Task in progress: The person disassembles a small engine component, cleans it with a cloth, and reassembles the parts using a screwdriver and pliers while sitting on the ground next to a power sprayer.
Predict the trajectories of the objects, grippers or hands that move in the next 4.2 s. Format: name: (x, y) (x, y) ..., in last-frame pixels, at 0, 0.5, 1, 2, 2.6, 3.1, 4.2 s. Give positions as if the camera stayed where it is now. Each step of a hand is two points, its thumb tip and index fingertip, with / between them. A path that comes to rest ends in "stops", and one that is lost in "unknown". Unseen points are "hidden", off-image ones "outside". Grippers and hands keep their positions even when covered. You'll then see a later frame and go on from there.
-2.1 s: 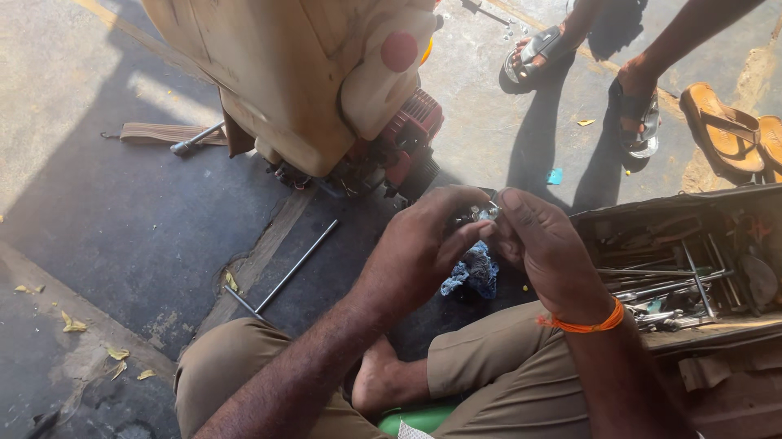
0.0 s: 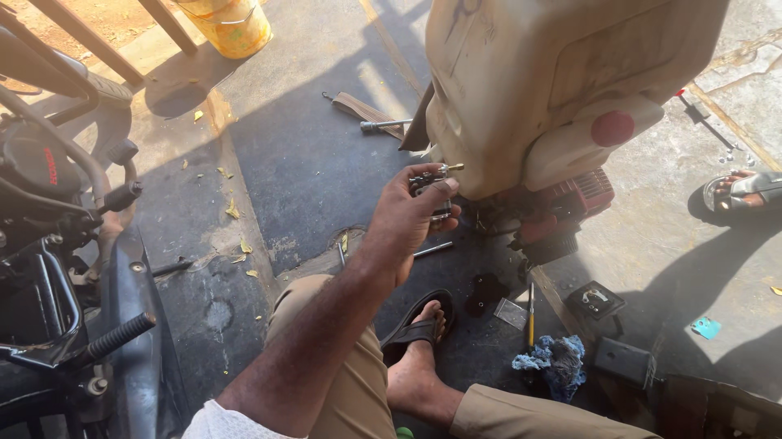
silver carburetor: (430, 193) (532, 247) (535, 255) (552, 273) (531, 262) (558, 289) (567, 326)
pink-handled pliers: hidden (621, 360) (550, 325) (576, 308) (499, 330) (524, 359) (524, 359)
brass cable adjuster screw: (453, 167) (566, 245) (565, 255) hidden (571, 270) (587, 292) (578, 338)
left hand: (452, 184)/(442, 172) (554, 266)/(558, 235) (543, 274)/(559, 243) (573, 284)/(571, 257) (550, 282)/(563, 252) (561, 298)/(571, 274) (552, 307)/(590, 328)

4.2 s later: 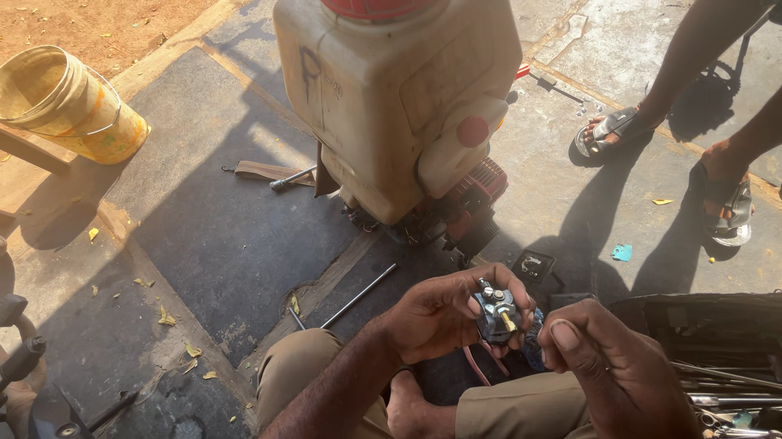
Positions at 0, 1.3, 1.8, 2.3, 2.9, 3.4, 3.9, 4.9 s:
silver carburetor: (495, 313) (486, 278) (501, 290) (506, 294) (492, 296) (489, 307) (484, 307) (452, 291)
brass cable adjuster screw: (507, 321) hidden hidden hidden (520, 287) (520, 295) (536, 282) (680, 284)
left hand: (475, 302)/(516, 306) (490, 290)/(497, 259) (505, 315)/(521, 266) (513, 317)/(524, 272) (488, 282)/(508, 279) (480, 281)/(501, 294) (478, 280)/(504, 295) (452, 260)/(478, 283)
right hand: (569, 326)/(554, 339) (531, 271)/(515, 288) (556, 270)/(531, 289) (565, 278)/(547, 294) (529, 300)/(533, 288) (518, 310)/(535, 291) (554, 300)/(559, 283) (692, 252)/(686, 253)

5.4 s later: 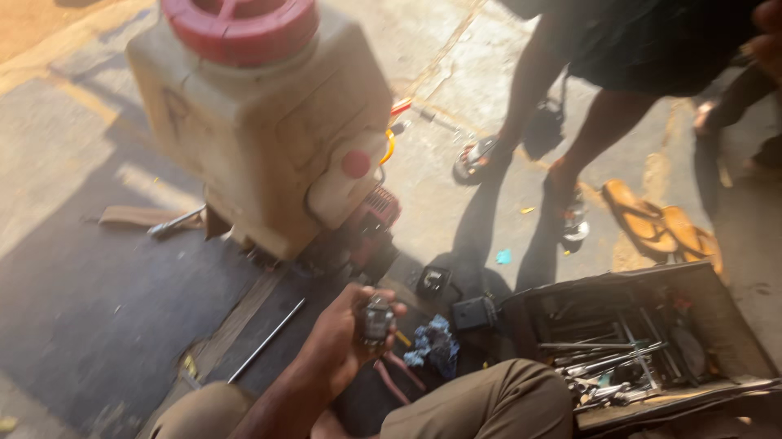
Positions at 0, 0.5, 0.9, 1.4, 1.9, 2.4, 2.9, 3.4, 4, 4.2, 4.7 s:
silver carburetor: (376, 321) (371, 316) (383, 325) (371, 348) (355, 381) stops
pink-handled pliers: (393, 373) (393, 373) (393, 373) (393, 373) (393, 373) (386, 356) (403, 356) (434, 317) (439, 302) (443, 297) (444, 298)
dark grimy carburetor: hidden hidden hidden hidden (445, 296) (398, 263) (406, 273) (416, 270) stops
left hand: (365, 293)/(386, 301) (368, 276)/(382, 295) (396, 330)/(374, 324) (374, 383)/(366, 376) (405, 275)/(424, 301) (412, 266)/(413, 260) (416, 269)/(419, 260) (423, 273)/(416, 251) (423, 273)/(415, 250) (426, 270)/(417, 250) (434, 267)/(429, 266)
right hand: (759, 58)/(723, 56) outside outside (594, 227)/(606, 223) (461, 278)/(457, 265) (388, 382)/(403, 355) (398, 370)/(408, 371) (434, 328)/(417, 320) (434, 326)/(421, 316) (433, 324)/(419, 320) (431, 329)/(424, 322)

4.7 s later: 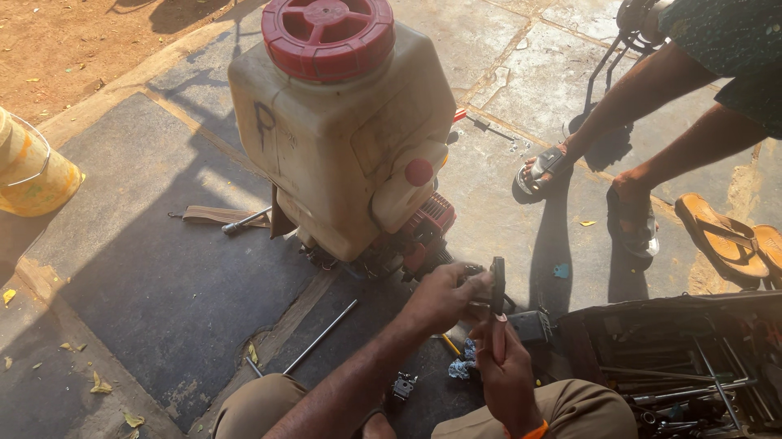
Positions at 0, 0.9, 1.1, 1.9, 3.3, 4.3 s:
pink-handled pliers: (497, 311) (457, 368) stops
dark grimy carburetor: (474, 284) (471, 286) (474, 289) (476, 292) (465, 326) (478, 163)
left hand: (490, 279)/(482, 277) (477, 305)/(480, 274) (479, 307)/(484, 277) (486, 310)/(489, 285) (490, 298)/(469, 263) (362, 288)/(339, 256)
right hand: (481, 342)/(474, 334) (489, 313)/(472, 325) (516, 290)/(502, 317) (505, 301)/(495, 311) (481, 298)/(459, 308) outside

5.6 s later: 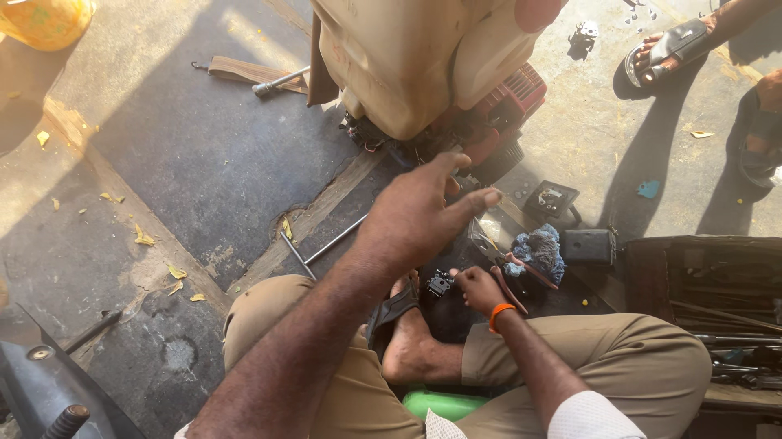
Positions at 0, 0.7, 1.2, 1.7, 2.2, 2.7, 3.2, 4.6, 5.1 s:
silver carburetor: (439, 283) (439, 283) (490, 272) (504, 247) (524, 250) (526, 255) (527, 256) (495, 219) (524, 227)
left hand: (494, 200)/(460, 161) (505, 232)/(471, 196) (515, 219)/(516, 249) (529, 242)/(528, 234) (547, 261)/(561, 230) (547, 251)/(557, 233) (550, 250)/(556, 228) (520, 238)/(531, 188) (549, 248)/(577, 193)
right hand: (454, 272)/(460, 282) (456, 265)/(457, 270) (506, 242)/(490, 243) (556, 261)/(537, 261) (599, 250)/(581, 242) (583, 250)/(576, 232) (573, 251)/(578, 231) (623, 252)/(626, 237) (610, 244)/(597, 223)

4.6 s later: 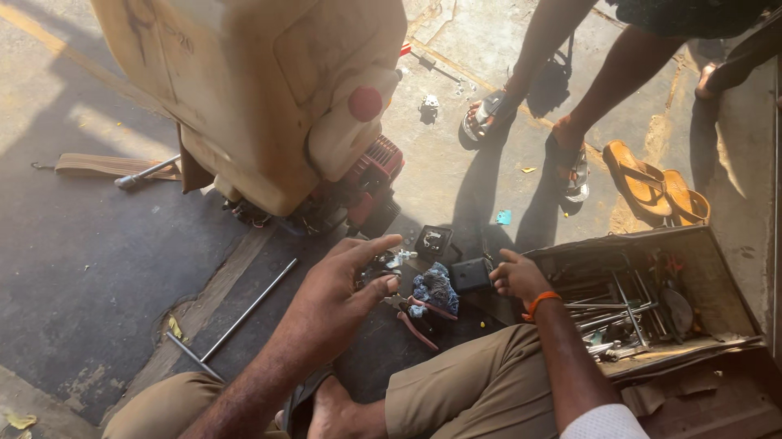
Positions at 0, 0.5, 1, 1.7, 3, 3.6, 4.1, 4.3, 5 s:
silver carburetor: (381, 266) (406, 268) (413, 281) (416, 289) (409, 286) (411, 285) (412, 284) (412, 287) (419, 294)
left hand: (396, 282)/(399, 235) (421, 286)/(431, 234) (424, 303)/(434, 260) (431, 312)/(428, 267) (424, 309)/(418, 272) (426, 309)/(422, 266) (425, 307)/(423, 263) (424, 307)/(425, 272) (431, 317)/(433, 280)
right hand: (503, 264)/(502, 251) (479, 266)/(467, 249) (450, 273)/(441, 271) (449, 277)/(438, 287) (444, 274)/(428, 281) (444, 272)/(427, 280) (445, 271)/(428, 280) (447, 281)/(434, 280) (448, 276)/(439, 301)

